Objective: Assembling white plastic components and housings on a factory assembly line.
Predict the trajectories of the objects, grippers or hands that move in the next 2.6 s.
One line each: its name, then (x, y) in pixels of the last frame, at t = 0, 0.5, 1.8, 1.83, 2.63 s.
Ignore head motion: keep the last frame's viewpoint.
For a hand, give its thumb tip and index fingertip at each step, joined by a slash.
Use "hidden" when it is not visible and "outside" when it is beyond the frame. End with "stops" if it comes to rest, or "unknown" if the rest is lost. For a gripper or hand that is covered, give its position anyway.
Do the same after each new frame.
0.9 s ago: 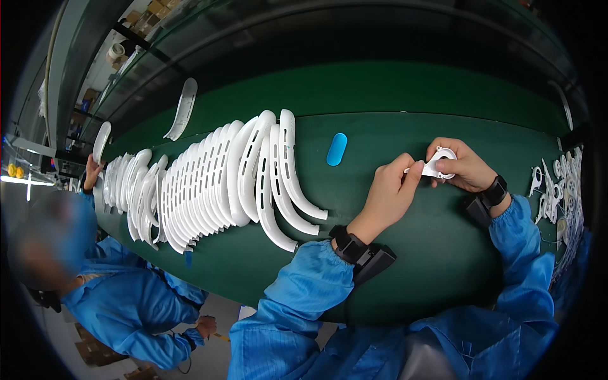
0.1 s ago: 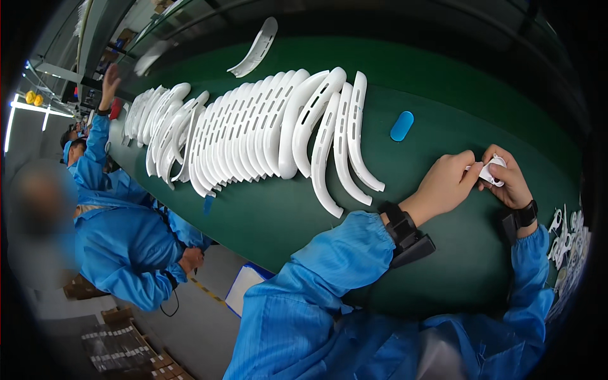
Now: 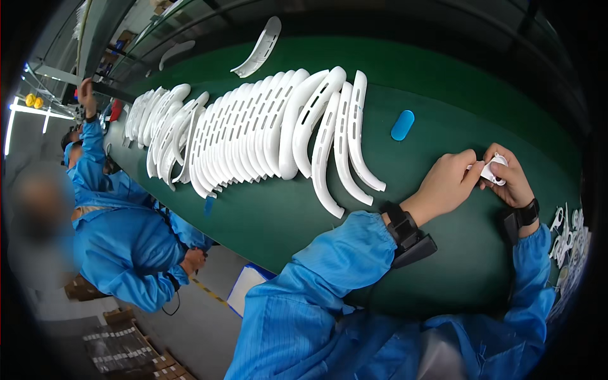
small white plastic ring bracket: (493, 169) (493, 143) (360, 58) (363, 59) (535, 134)
curved white slotted plastic housing: (261, 50) (261, 50) (326, 51) (328, 52) (556, 160)
left hand: (482, 163)/(470, 176) (468, 161)/(467, 159) (474, 191)/(472, 177) (474, 191)/(472, 178) (466, 177)/(466, 180)
right hand: (492, 162)/(487, 161) (497, 139)/(491, 136) (338, 54)/(336, 60) (342, 54)/(341, 58) (529, 128)/(530, 119)

